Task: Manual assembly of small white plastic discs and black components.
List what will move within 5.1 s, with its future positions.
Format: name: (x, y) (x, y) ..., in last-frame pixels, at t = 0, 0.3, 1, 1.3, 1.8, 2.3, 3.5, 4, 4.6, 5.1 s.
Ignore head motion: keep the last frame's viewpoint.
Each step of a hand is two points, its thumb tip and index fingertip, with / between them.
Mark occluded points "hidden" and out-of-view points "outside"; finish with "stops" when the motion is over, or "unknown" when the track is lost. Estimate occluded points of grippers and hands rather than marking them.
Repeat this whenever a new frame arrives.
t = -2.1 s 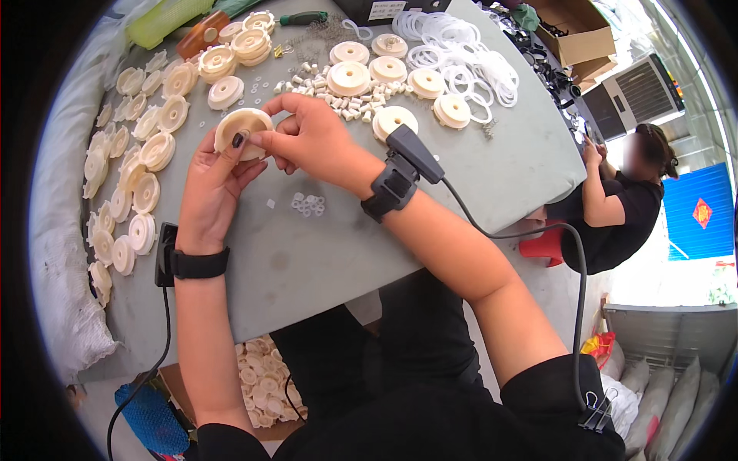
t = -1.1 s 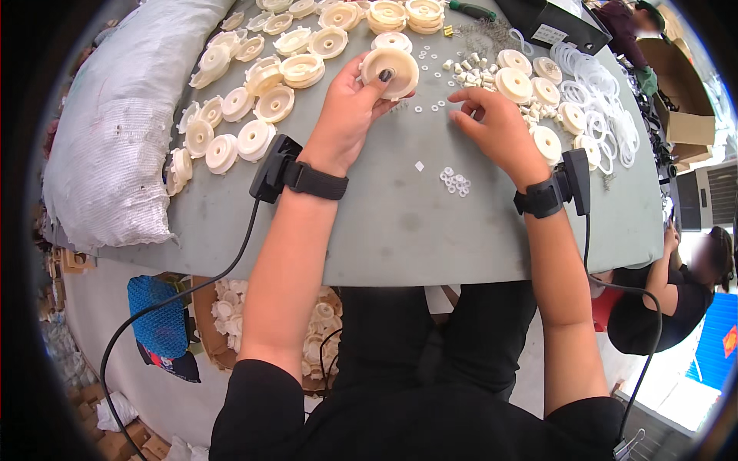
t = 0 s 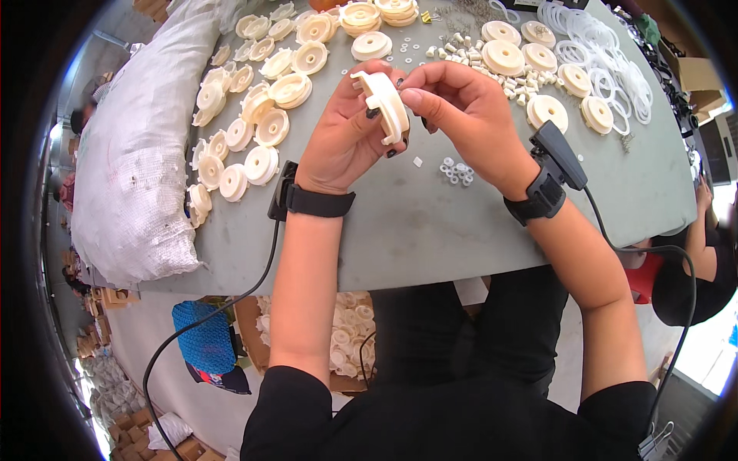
cream plastic disc: (384, 107) (382, 108) (372, 101) (328, 206) hidden hidden hidden hidden hidden hidden
small white plastic plug: hidden hidden hidden hidden hidden hidden (416, 95) (416, 88) (419, 99) (464, 48)
left hand: (383, 112)/(377, 60) (370, 109)/(378, 65) (362, 108)/(370, 69) (349, 218)/(330, 189) (390, 120)/(381, 92) (385, 93)/(385, 87) (402, 94)/(405, 85) (408, 89)/(408, 81) (413, 93)/(405, 83) (409, 113)/(397, 87)
right hand: (411, 96)/(402, 89) (404, 104)/(398, 99) (442, 69)/(442, 67) (459, 56)/(459, 55) (447, 90)/(445, 75) (465, 86)/(471, 71) (421, 85)/(420, 81) (424, 85)/(423, 78) (435, 88)/(424, 97) (479, 43)/(471, 39)

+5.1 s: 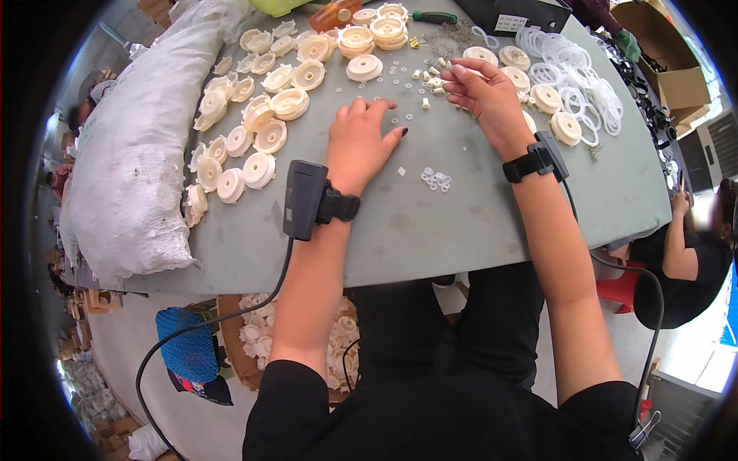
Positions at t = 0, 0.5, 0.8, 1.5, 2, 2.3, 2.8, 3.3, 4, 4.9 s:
cream plastic disc: (527, 122) (527, 122) (527, 122) (531, 130) (469, 106) (462, 111) (469, 110) (470, 109) (467, 110) (464, 110)
small white plastic plug: (447, 71) hidden hidden hidden (484, 100) (490, 101) (479, 112) (473, 112) hidden hidden
left hand: (396, 129)/(387, 105) (403, 120)/(395, 99) (403, 123)/(398, 101) (525, 138)/(529, 114) (443, 90)/(459, 95) (448, 101)/(443, 81) (459, 119)/(457, 87) (476, 123)/(466, 101) (464, 122)/(458, 101) (446, 113)/(449, 103)
right hand: (461, 67)/(453, 63) (564, 50)/(561, 41) (550, 78)/(543, 70) (554, 79)/(550, 69) (499, 106)/(485, 99) (500, 105)/(487, 98) (490, 116)/(479, 110) (484, 116)/(476, 113) (469, 118)/(470, 116) (464, 119)/(464, 106)

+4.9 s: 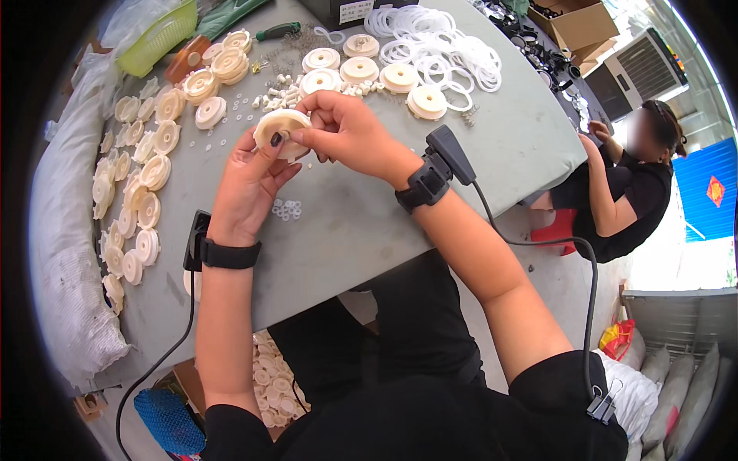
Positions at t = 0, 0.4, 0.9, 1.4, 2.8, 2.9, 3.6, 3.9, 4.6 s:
cream plastic disc: (283, 134) (286, 134) (291, 132) (251, 118) (275, 157) (276, 157) (270, 165) (273, 157) (265, 138)
left hand: (277, 139)/(285, 124) (281, 132)/(283, 119) (288, 134)/(288, 120) (252, 118)/(257, 105) (261, 161)/(281, 115) (260, 160)/(281, 115) (252, 174)/(268, 124) (257, 164)/(267, 120) (249, 143)/(265, 108)
right hand: (293, 140)/(297, 123) (294, 139)/(299, 122) (298, 138)/(302, 123) (313, 119)/(315, 114) (296, 145)/(298, 136) (297, 146)/(298, 135) (293, 161)/(295, 151) (294, 163)/(294, 154) (303, 132)/(306, 131)

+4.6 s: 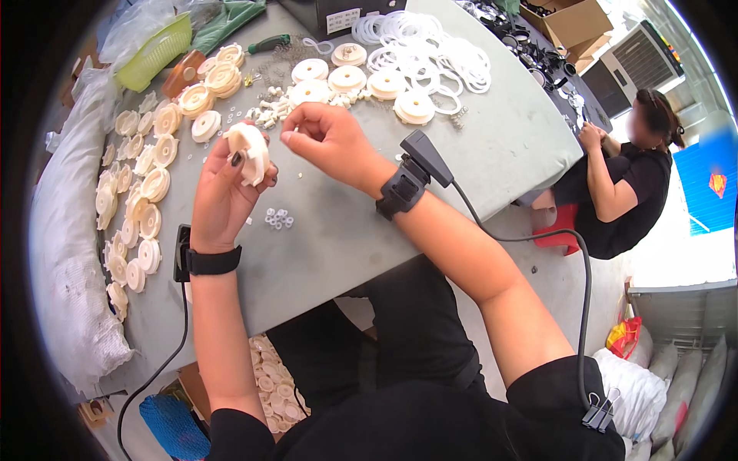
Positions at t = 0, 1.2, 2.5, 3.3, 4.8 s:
cream plastic disc: (248, 153) (161, 279) stops
small white plastic plug: hidden (253, 145) (280, 145) (270, 124) (306, 133)
left hand: (234, 159)/(250, 123) (260, 159)/(246, 138) (285, 138)/(283, 152) (268, 130)/(269, 128) (295, 141)/(300, 131)
right hand: (286, 145)/(289, 144) (295, 147)/(291, 131) (291, 158)/(290, 146) (382, 111)/(382, 93) (315, 119)/(304, 128)

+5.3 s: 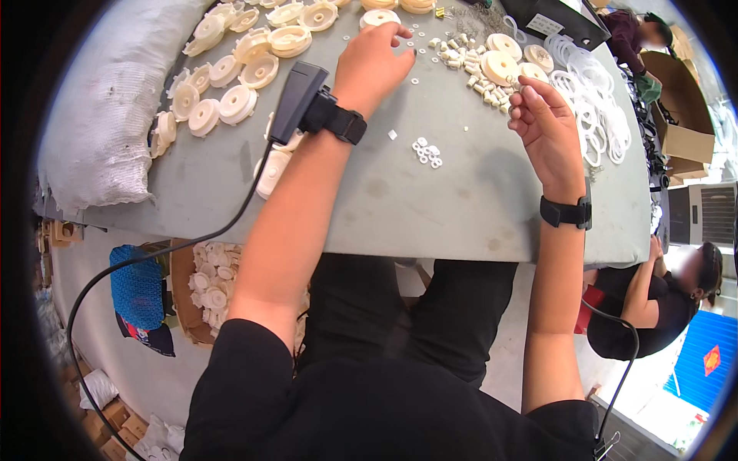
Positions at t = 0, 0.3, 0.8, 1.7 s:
white plastic disc: (379, 20) (379, 20) (379, 20) (381, 37)
left hand: (412, 54)/(407, 36) (404, 59)/(400, 46) (347, 22)/(350, 29) (386, 45)/(369, 34)

